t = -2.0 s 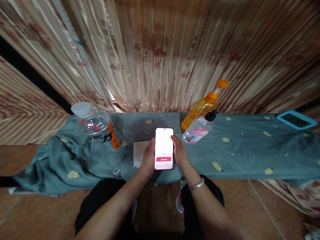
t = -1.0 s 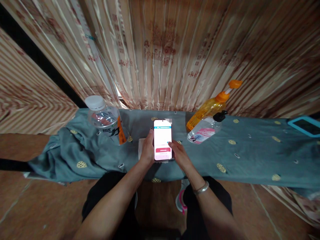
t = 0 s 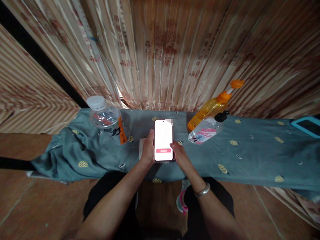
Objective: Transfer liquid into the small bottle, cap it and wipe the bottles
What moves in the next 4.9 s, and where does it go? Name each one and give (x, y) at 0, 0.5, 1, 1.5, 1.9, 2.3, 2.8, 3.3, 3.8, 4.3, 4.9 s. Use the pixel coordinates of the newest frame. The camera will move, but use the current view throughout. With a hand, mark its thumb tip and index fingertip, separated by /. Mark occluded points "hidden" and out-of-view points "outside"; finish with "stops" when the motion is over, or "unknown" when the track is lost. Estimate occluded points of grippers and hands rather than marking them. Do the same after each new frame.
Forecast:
smartphone with lit screen: (163, 141) (163, 140) (163, 141) (161, 138) (159, 137) (159, 136) (158, 136) (159, 136) (159, 137) (162, 139) (165, 141)
left hand: (154, 127)/(162, 133) (154, 127)/(162, 132) (153, 127)/(163, 133) (149, 126)/(159, 131) (147, 125)/(158, 130) (146, 124)/(156, 128) (146, 124)/(155, 126) (147, 124)/(157, 129) (147, 125)/(157, 128) (150, 126)/(160, 128) (155, 129)/(163, 133)
right hand: (169, 142)/(162, 141) (168, 144)/(162, 140) (167, 145)/(161, 141) (166, 147)/(161, 144) (165, 148)/(159, 146) (165, 151)/(160, 146) (164, 149)/(159, 148) (164, 149)/(159, 147) (165, 148)/(159, 146) (165, 145)/(162, 144) (161, 144)/(162, 140)

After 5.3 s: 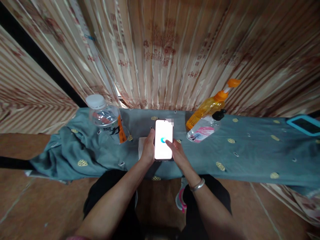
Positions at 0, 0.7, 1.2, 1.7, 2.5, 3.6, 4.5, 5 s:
right hand: (165, 139)/(162, 138) (170, 137)/(166, 140) (169, 137)/(166, 140) (167, 139)/(164, 137) (163, 143)/(161, 139) (171, 135)/(167, 136) (168, 141)/(164, 141) (167, 141)/(163, 140)

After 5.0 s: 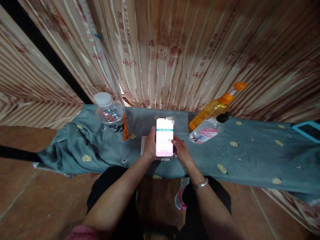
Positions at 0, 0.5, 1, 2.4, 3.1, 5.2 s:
right hand: (170, 141)/(166, 140) (167, 143)/(162, 139) (165, 145)/(162, 138) (164, 140)/(163, 141) stops

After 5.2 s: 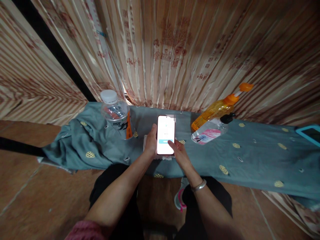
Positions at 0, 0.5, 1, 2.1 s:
smartphone with lit screen: (166, 135) (166, 135) (166, 136) (172, 141)
right hand: (167, 140)/(163, 140) (167, 140)/(164, 140) (171, 137)/(168, 140) (179, 133)/(177, 136)

